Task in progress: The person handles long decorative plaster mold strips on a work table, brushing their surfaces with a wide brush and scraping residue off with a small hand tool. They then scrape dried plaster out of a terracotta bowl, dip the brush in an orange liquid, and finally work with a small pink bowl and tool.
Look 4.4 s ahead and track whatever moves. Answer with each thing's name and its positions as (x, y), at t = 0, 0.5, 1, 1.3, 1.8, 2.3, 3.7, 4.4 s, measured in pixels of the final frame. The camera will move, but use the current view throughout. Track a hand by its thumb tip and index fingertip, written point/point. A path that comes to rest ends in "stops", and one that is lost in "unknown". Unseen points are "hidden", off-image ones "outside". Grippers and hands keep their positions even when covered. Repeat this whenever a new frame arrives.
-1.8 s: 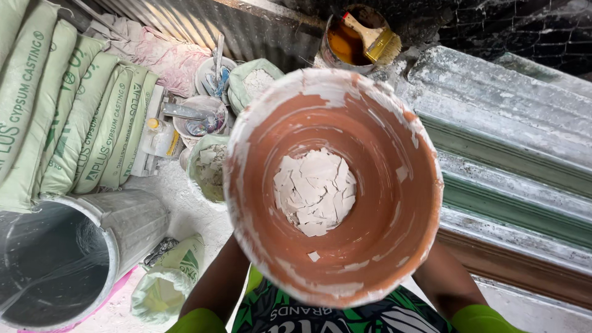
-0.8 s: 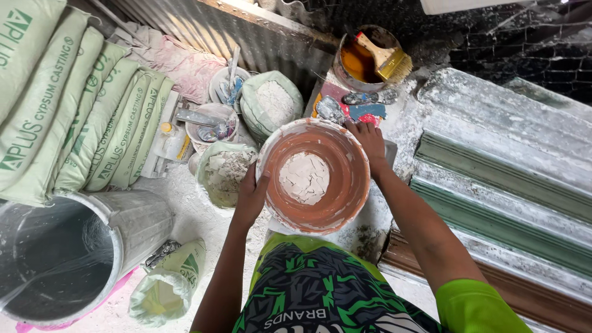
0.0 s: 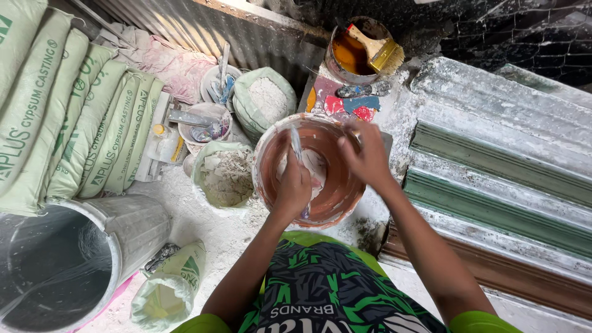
terracotta bowl: (309, 171) (303, 177) (289, 181) (289, 181) (292, 178) (292, 180) (298, 189) (303, 204)
plaster-crusted scraper with purple handle: (300, 166) (301, 167) (306, 164) (305, 161) (305, 161) (315, 194) (299, 172) (299, 188)
left hand: (305, 166)/(290, 141) (307, 170)/(302, 146) (308, 171)/(306, 147) (307, 171)/(306, 154) (308, 178)/(315, 157) (319, 188)/(332, 167) (315, 175)/(311, 157) (312, 190)/(310, 179)
right hand: (340, 144)/(345, 121) (338, 136)/(331, 128) (332, 139)/(322, 135) (332, 137)/(320, 135) (344, 129)/(326, 132) (345, 129)/(324, 133) (340, 139)/(328, 138) (335, 146)/(325, 149)

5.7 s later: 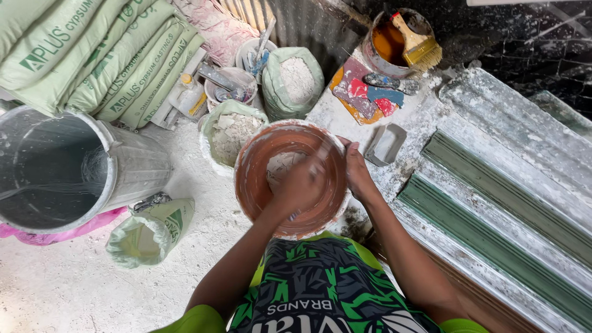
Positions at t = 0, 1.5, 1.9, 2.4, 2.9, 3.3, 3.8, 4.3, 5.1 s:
terracotta bowl: (291, 179) (295, 177) (302, 169) (335, 168) (356, 198) (362, 199) (365, 202) (364, 201) (364, 208)
plaster-crusted scraper with purple handle: (314, 168) (281, 158) (275, 153) (237, 127) (293, 152) (291, 170) (286, 133) (306, 168) (301, 151)
left hand: (320, 169)/(324, 150) (287, 158)/(288, 146) (282, 149)/(282, 141) (240, 129)/(231, 111) (288, 140)/(293, 139) (293, 169)/(302, 170) (290, 146)/(284, 130) (302, 187)/(304, 165) (308, 160)/(304, 147)
right hand: (357, 143)/(337, 139) (342, 184)/(338, 149) (349, 177)/(346, 142) (382, 176)/(387, 141) (399, 223)/(409, 188) (401, 222)/(412, 188) (406, 225)/(417, 196) (403, 225)/(415, 194) (405, 229)/(417, 201)

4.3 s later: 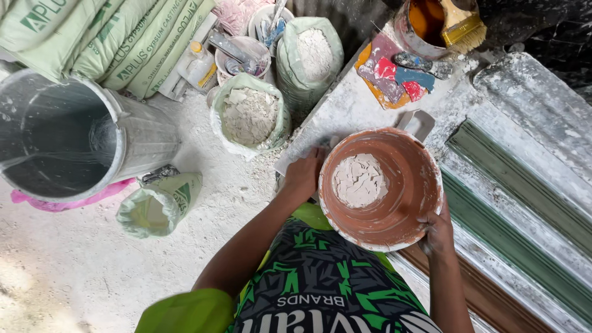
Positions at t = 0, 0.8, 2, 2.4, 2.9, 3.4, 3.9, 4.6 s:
terracotta bowl: (380, 189) (380, 195) (384, 199) (380, 193) (358, 149) (333, 132) stops
plaster-crusted scraper with purple handle: (323, 151) (318, 132) (310, 132) (297, 130) (302, 75) (341, 127) hidden hidden
left hand: (317, 170)/(321, 148) (325, 142)/(321, 128) (312, 142)/(299, 127) (293, 140)/(289, 133) (299, 98)/(295, 88) (336, 136)/(334, 141) (330, 124)/(327, 129) (335, 144)/(336, 143)
right hand: (420, 216)/(435, 184) (421, 220)/(436, 191) (424, 224)/(441, 196) (421, 215)/(439, 189) (407, 160)/(418, 128) (363, 107)/(364, 86) (352, 95)/(348, 77) (349, 104)/(342, 81)

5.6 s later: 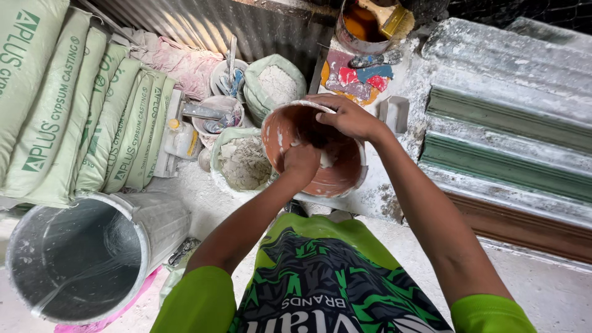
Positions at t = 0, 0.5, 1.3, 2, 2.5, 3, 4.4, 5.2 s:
terracotta bowl: (314, 148) (312, 145) (304, 150) (217, 96) (205, 113) (285, 65) (474, 108) (462, 141)
wide wooden-handled brush: (388, 16) (388, 16) (388, 16) (388, 16) (388, 16) (388, 16) (373, 26) outside
left hand: (312, 155)/(311, 157) (318, 144)/(307, 142) (311, 162)/(307, 162) (237, 126)/(234, 115) (241, 142)/(240, 134) (271, 174)/(268, 171) (384, 10)/(374, 20) outside
right hand: (317, 121)/(304, 102) (328, 118)/(306, 97) (317, 122)/(291, 103) (243, 152)/(227, 155) (236, 169)/(223, 176) (336, 100)/(313, 82) (507, 140)/(531, 113) (499, 170)/(518, 142)

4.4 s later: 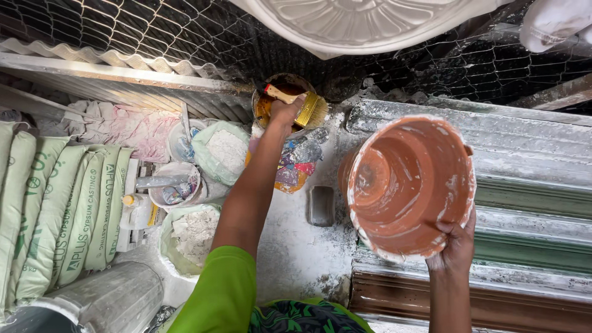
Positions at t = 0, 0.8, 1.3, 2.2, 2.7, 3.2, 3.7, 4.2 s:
terracotta bowl: (407, 187) (401, 220) (305, 228) (252, 230) (253, 227) (243, 238) (245, 234) (242, 239)
wide wooden-handled brush: (298, 105) (280, 90) (176, 140) (210, 229) (223, 263) (229, 275) (236, 288) (239, 263)
left hand: (305, 89)/(300, 96) (283, 92)/(282, 84) (163, 139)/(168, 124) (256, 222)/(259, 219) (240, 249)/(235, 241) (262, 236)/(258, 226) (253, 265)/(247, 258) (266, 240)/(263, 231)
right hand: (441, 226)/(464, 191) (437, 257)/(456, 220) (354, 261)/(348, 246) (294, 278)/(298, 242) (292, 278)/(302, 245) (277, 278)/(291, 241) (277, 280)/(295, 243) (278, 283)/(291, 246)

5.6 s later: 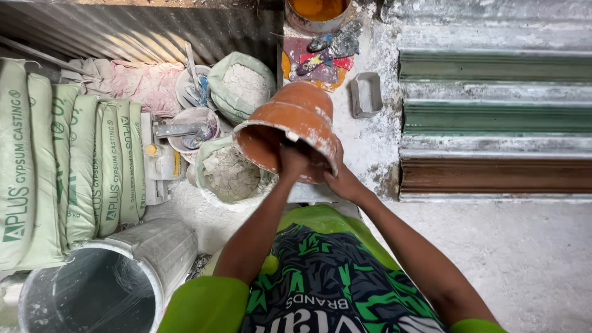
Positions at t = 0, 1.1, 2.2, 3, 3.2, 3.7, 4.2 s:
terracotta bowl: (289, 132) (292, 141) (301, 145) (310, 146) (307, 145) (303, 140) (295, 144)
wide wooden-handled brush: (290, 142) (290, 159) (296, 168) (296, 132) (304, 143) (302, 137) (308, 154)
left hand: (315, 146)/(307, 134) (314, 159)/(309, 152) (319, 171)/(315, 167) (307, 134)/(304, 114) (309, 153)/(299, 145) (317, 141)/(309, 144) (308, 138)/(312, 133)
right hand: (325, 172)/(338, 134) (329, 182)/(341, 147) (340, 188)/(352, 152) (348, 139)/(354, 107) (341, 128)/(334, 104) (315, 106)/(307, 90) (283, 107)/(278, 94)

